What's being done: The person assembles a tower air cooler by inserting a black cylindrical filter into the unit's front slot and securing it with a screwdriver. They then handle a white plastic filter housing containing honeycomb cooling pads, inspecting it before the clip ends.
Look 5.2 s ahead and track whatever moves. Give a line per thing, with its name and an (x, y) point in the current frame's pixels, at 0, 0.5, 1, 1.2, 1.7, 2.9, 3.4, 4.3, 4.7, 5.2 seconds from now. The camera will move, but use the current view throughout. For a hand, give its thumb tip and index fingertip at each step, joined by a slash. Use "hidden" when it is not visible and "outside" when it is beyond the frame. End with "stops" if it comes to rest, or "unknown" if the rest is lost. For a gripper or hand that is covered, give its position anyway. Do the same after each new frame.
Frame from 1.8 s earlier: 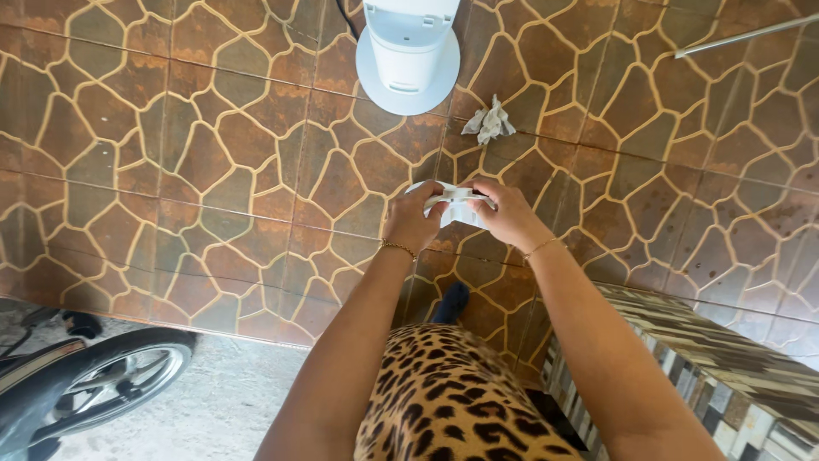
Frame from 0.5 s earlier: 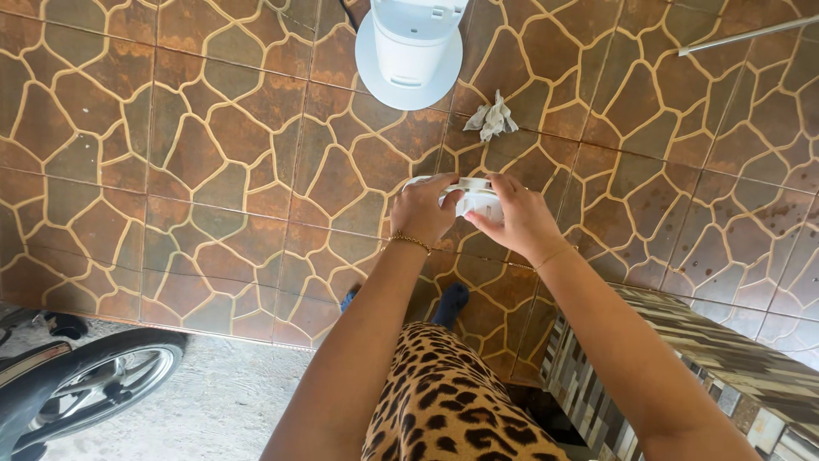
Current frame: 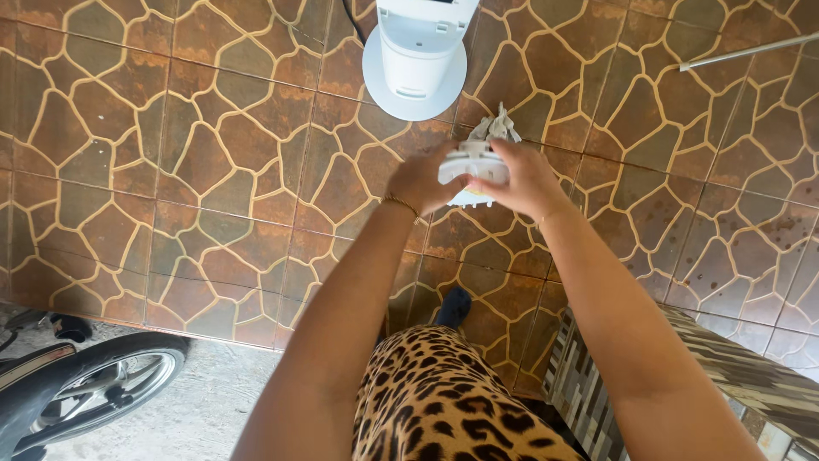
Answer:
white slotted plastic grille cover: (471, 177) (457, 143) (487, 190) (493, 188) (511, 195) outside outside outside outside outside
yellow honeycomb cooling pad in white frame: hidden (469, 152) hidden hidden hidden hidden outside outside (669, 460) outside
left hand: (468, 177)/(458, 141) (455, 144)/(442, 101) (453, 216)/(478, 221) (422, 258)/(432, 251) (384, 298)/(386, 289) outside outside outside outside outside
right hand: (470, 186)/(485, 153) (465, 135)/(483, 89) (495, 220)/(533, 193) (519, 201)/(552, 177) (548, 228)/(580, 205) outside outside outside outside outside

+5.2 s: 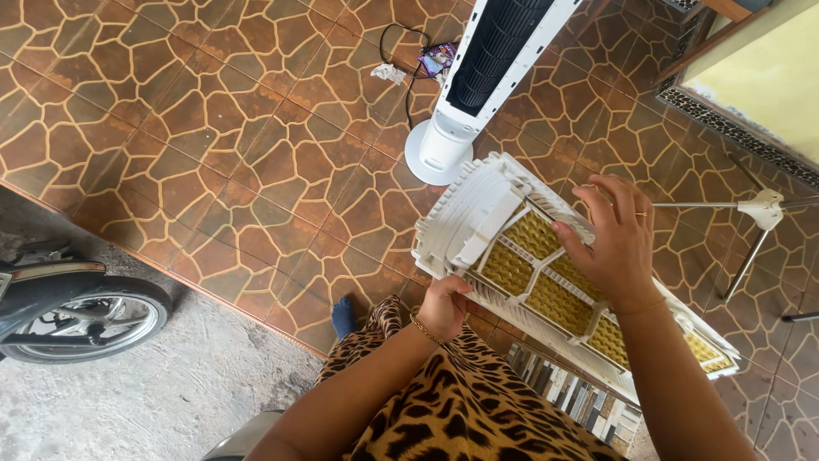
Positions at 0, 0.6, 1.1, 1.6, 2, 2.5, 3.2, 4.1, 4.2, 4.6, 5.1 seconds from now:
white slotted plastic grille cover: (550, 292) (552, 265) (538, 260) (528, 244) (514, 243) (485, 261) (456, 249) (476, 243) (468, 244) (478, 243) (497, 267)
yellow honeycomb cooling pad in white frame: (569, 292) (577, 266) (569, 260) (556, 246) (546, 241) (483, 287) (526, 248) (510, 255) (515, 257) (520, 246) (527, 259)
left hand: (464, 282)/(469, 277) (469, 290)/(477, 279) (484, 300)/(486, 276) (490, 296)/(492, 285) (498, 317)/(503, 283) (470, 306)/(467, 246) (393, 306)/(393, 302) (434, 293)/(440, 290) (430, 288)/(437, 282) (440, 285)/(447, 277) (438, 281)/(445, 272)
right hand: (559, 227)/(578, 195) (529, 264)/(542, 278) (538, 257)/(542, 265) (530, 251)/(533, 259) (536, 248)/(539, 258) (486, 280)/(487, 272) (507, 266)/(515, 269) (509, 266)/(519, 271) (514, 266)/(524, 271) (515, 255)/(526, 261) (511, 268)/(521, 275)

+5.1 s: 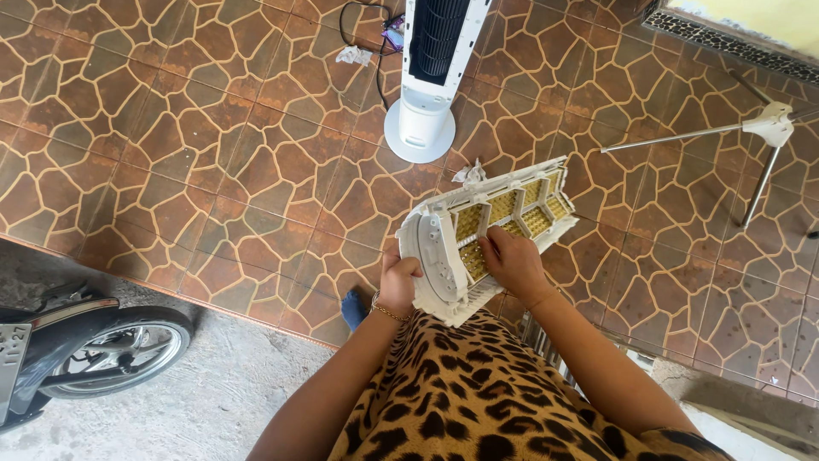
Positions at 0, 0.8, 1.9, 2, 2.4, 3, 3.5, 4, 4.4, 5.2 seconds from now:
white slotted plastic grille cover: (471, 241) (527, 249) (503, 246) (504, 246) (512, 243) (500, 244) (507, 247) (518, 247) (494, 262) (506, 266)
yellow honeycomb cooling pad in white frame: (496, 228) (564, 240) (543, 240) (543, 240) (542, 239) (528, 241) (530, 241) (543, 241) (523, 259) (534, 271)
left hand: (415, 266)/(421, 255) (407, 275)/(421, 243) (428, 261)/(444, 223) (428, 262)/(443, 222) (433, 255)/(440, 225) (437, 252)/(441, 222) (430, 252)/(436, 243) (421, 256)/(439, 233) (426, 261)/(440, 236) (432, 262)/(452, 239)
right hand: (482, 240)/(493, 245) (488, 287)/(496, 228) (475, 324)/(462, 212) (475, 320)/(464, 209) (473, 307)/(456, 207) (473, 306)/(455, 215) (464, 305)/(446, 221) (461, 308)/(459, 201) (465, 320)/(464, 207) (462, 326)/(472, 222)

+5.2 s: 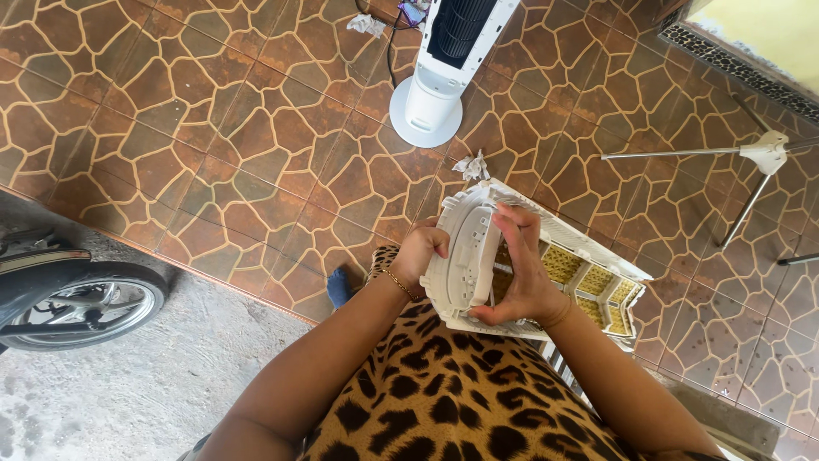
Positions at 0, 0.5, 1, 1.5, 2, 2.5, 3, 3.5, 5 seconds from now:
white slotted plastic grille cover: (518, 262) (492, 245) (512, 242) (531, 239) (535, 242) (528, 248) (508, 244) (498, 251) (486, 251)
yellow honeycomb cooling pad in white frame: (553, 271) (530, 245) (556, 247) (594, 239) (600, 239) (588, 250) (575, 237) (587, 241) (600, 202)
left hand: (444, 250)/(465, 228) (438, 241)/(464, 218) (433, 234)/(449, 215) (432, 234)/(449, 213) (432, 241)/(444, 217) (436, 244)/(459, 221) (415, 245)/(439, 220) (393, 264)/(422, 230) (459, 254)/(474, 208)
right hand: (471, 318)/(496, 214) (477, 321)/(513, 200) (474, 312)/(494, 207) (505, 291)/(506, 203) (514, 301)/(520, 208) (503, 304)/(503, 219) (500, 291)/(497, 210) (498, 307)/(484, 203) (504, 285)/(529, 283)

